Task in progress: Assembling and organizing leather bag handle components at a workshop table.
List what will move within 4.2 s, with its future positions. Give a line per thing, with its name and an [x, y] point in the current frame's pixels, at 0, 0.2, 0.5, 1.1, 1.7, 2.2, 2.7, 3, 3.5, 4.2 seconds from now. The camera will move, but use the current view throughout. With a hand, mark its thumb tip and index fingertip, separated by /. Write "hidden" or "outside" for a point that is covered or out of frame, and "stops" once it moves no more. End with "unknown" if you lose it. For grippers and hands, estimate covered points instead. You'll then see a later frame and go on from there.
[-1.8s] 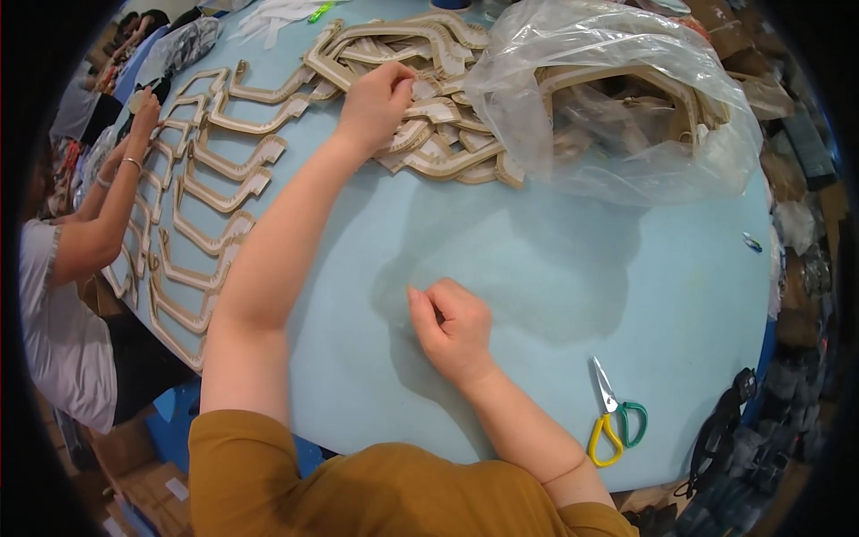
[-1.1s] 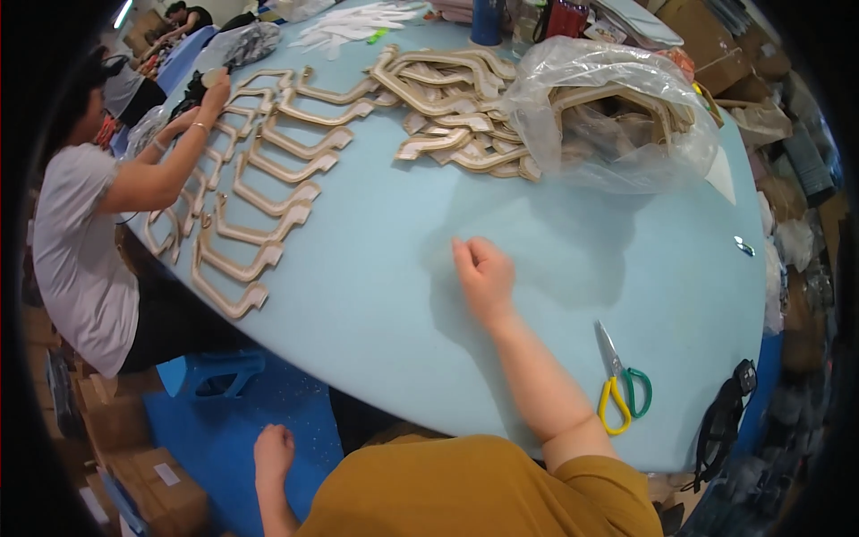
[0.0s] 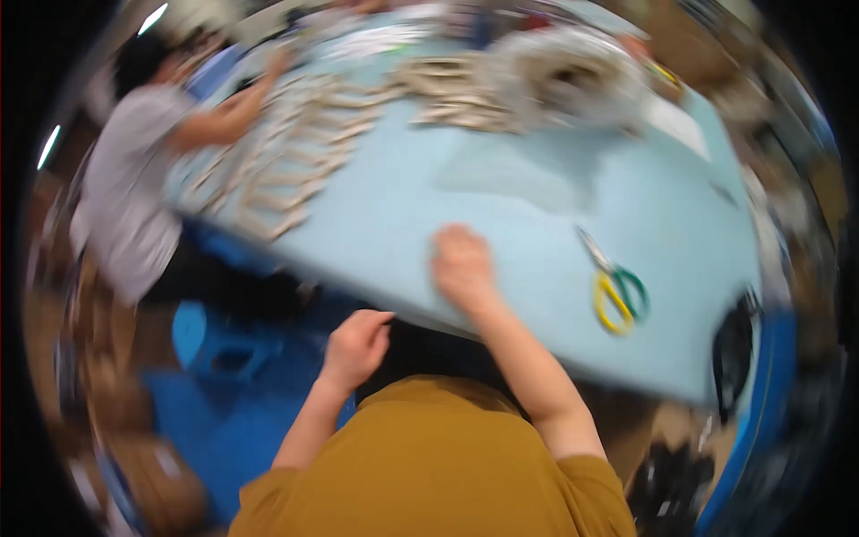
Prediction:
left hand: [382, 329]/[386, 317] [360, 353]/[359, 352] [350, 357]/[351, 355] [346, 355]/[348, 355] [353, 345]/[355, 343] [404, 369]/[404, 367] [396, 363]/[398, 361] [400, 364]/[401, 366] [387, 371]/[388, 373] [378, 362]/[379, 364]
right hand: [441, 258]/[440, 242] [452, 262]/[451, 240] [467, 260]/[463, 239] [468, 264]/[462, 243] [454, 265]/[453, 246] [453, 268]/[448, 250] [460, 263]/[455, 248] [464, 260]/[459, 245] stops

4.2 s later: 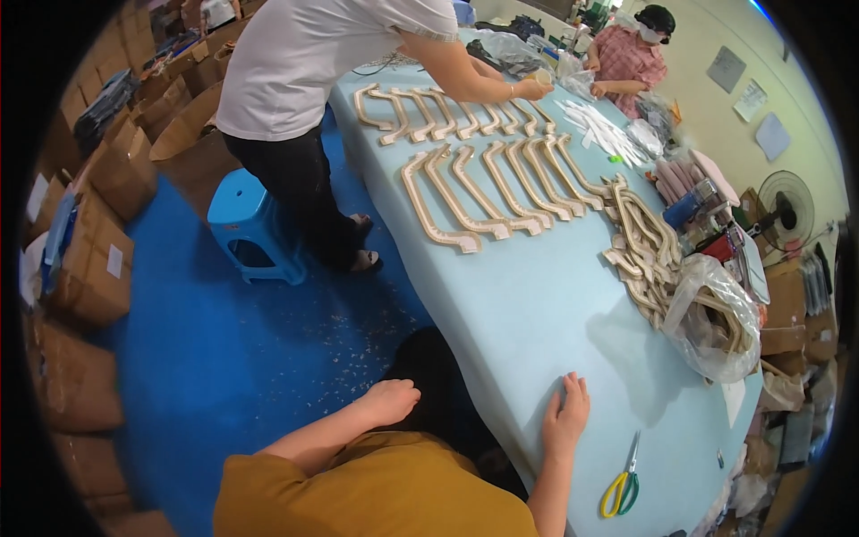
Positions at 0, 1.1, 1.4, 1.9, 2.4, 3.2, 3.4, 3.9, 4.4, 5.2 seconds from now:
left hand: [414, 403]/[411, 404] [391, 372]/[390, 370] [376, 345]/[377, 338] [343, 221]/[342, 215] [354, 250]/[356, 246] [432, 352]/[422, 326] [429, 348]/[419, 323] [394, 348]/[386, 331] [416, 315]/[424, 294] [553, 471]/[584, 476]
right hand: [559, 397]/[567, 380] [558, 398]/[566, 383] [558, 398]/[566, 382] [553, 395]/[565, 380] [558, 392]/[569, 378] [555, 392]/[567, 379] [551, 392]/[564, 377] [529, 408]/[543, 388] [562, 423]/[560, 415] [581, 491]/[585, 483]

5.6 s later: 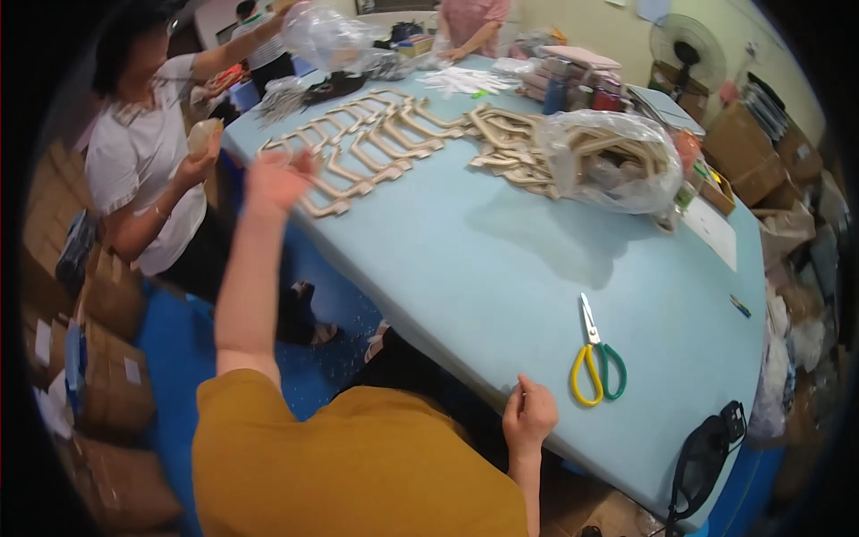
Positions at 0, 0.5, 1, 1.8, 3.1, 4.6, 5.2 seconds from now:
left hand: [271, 155]/[288, 152] [415, 235]/[425, 210] [432, 260]/[441, 241] [429, 278]/[437, 266] [345, 399]/[326, 383] [359, 381]/[356, 365] [362, 377]/[357, 356]
right hand: [515, 389]/[516, 379] [513, 368]/[519, 360] [512, 365]/[516, 364] [551, 357]/[567, 337] [448, 268]/[450, 248] [440, 273]/[444, 255] [501, 217]/[508, 204]

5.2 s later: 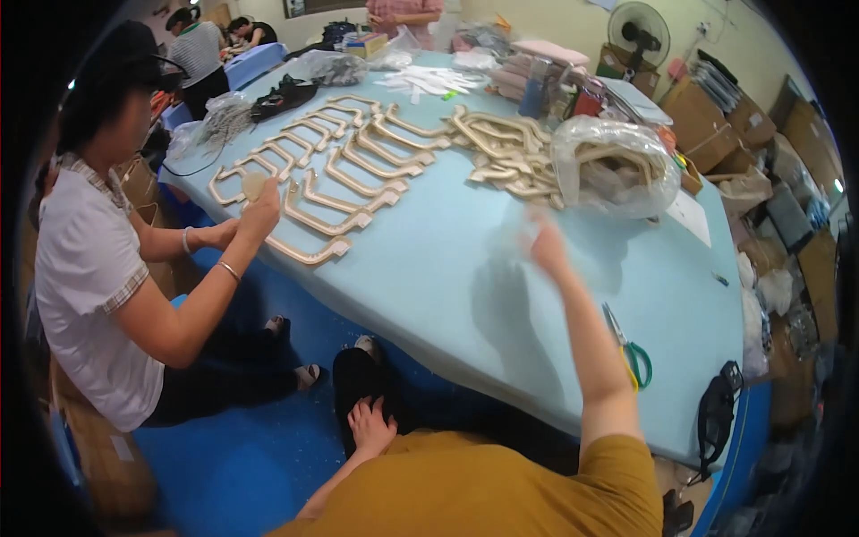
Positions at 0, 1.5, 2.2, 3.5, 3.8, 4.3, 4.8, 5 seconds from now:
left hand: [390, 416]/[380, 396] [402, 387]/[403, 373] [437, 319]/[442, 300] stops
right hand: [526, 239]/[529, 224] [558, 324]/[554, 324] [552, 332]/[554, 336] [555, 325]/[555, 337] [557, 324]/[556, 336] [556, 324]/[554, 337] stops

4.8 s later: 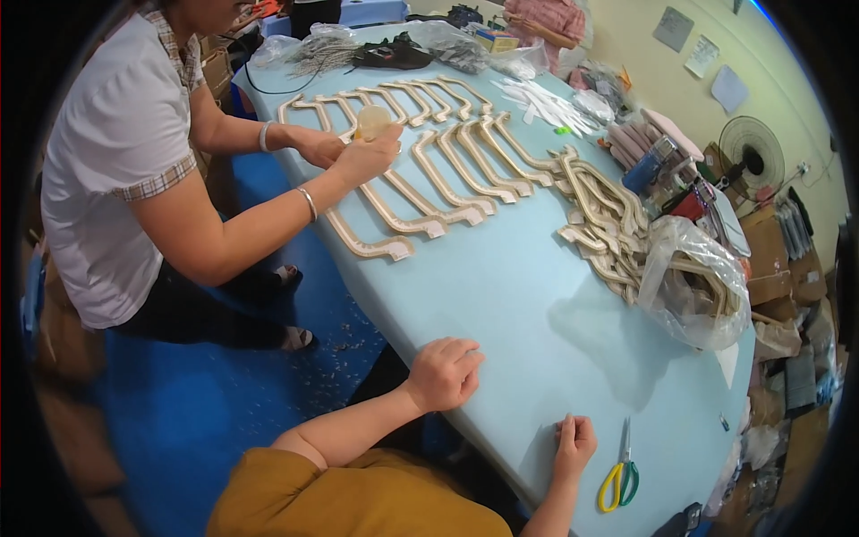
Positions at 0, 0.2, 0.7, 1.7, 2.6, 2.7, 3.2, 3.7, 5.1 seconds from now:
left hand: [472, 369]/[478, 359] [471, 368]/[479, 358] [470, 366]/[479, 357] [463, 364]/[474, 355] [511, 384]/[521, 347] [505, 384]/[513, 354] [503, 380]/[508, 354] [503, 380]/[508, 355] [492, 377]/[500, 357]
right hand: [570, 417]/[563, 429] [568, 418]/[562, 429] [567, 419]/[562, 428] [557, 418]/[556, 424] [607, 404]/[589, 383] [605, 400]/[591, 381] [589, 396]/[584, 387] [593, 395]/[586, 390] [584, 399]/[575, 392]

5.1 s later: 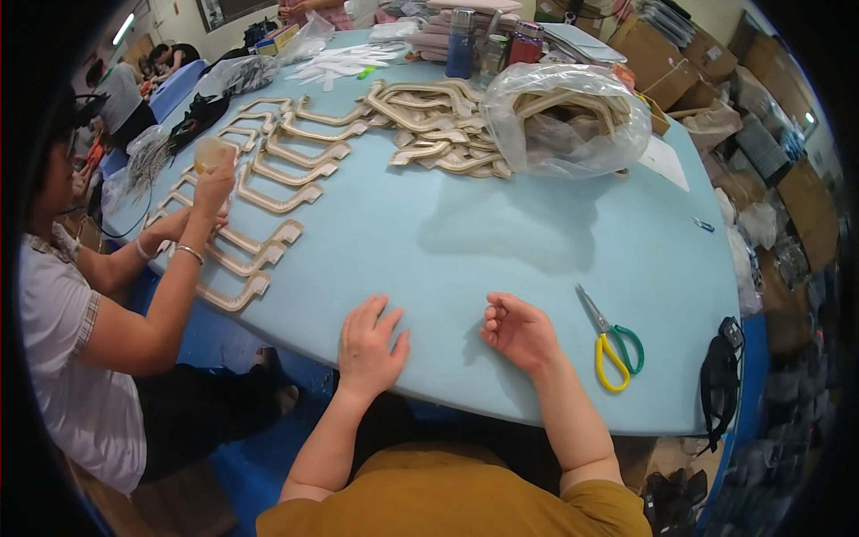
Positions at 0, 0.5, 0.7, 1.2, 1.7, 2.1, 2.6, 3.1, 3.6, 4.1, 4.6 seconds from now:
yellow and green scissors: [609, 337] [609, 337] [609, 337] [609, 337] [609, 337] [626, 301] [646, 269] stops
beige curved handle piece: hidden hidden hidden hidden hidden hidden hidden hidden [531, 254] [552, 365] [532, 373]
beige curved handle piece: hidden hidden hidden hidden hidden hidden hidden hidden [527, 240] [572, 300] [571, 281]
pair of beige curved handle pieces: hidden hidden hidden hidden hidden hidden hidden [401, 127] [410, 135] [441, 304] [438, 305]
left hand: [403, 335]/[397, 313] [406, 335]/[400, 315] [406, 334]/[400, 315] [403, 336]/[397, 318] [378, 335]/[382, 315] [432, 236]/[436, 222] [430, 174]/[431, 170] [397, 131]/[407, 115] [415, 145]/[418, 131] [447, 316]/[463, 295] [476, 387]/[494, 373]
right hand: [508, 299]/[493, 298] [512, 299]/[500, 299] [512, 294]/[503, 295] [510, 296]/[499, 296] [536, 347]/[542, 323] [620, 320]/[628, 297] [617, 290]/[617, 277] [474, 180]/[469, 163] [507, 265]/[502, 252] [474, 379]/[489, 337] [565, 282]/[571, 265]

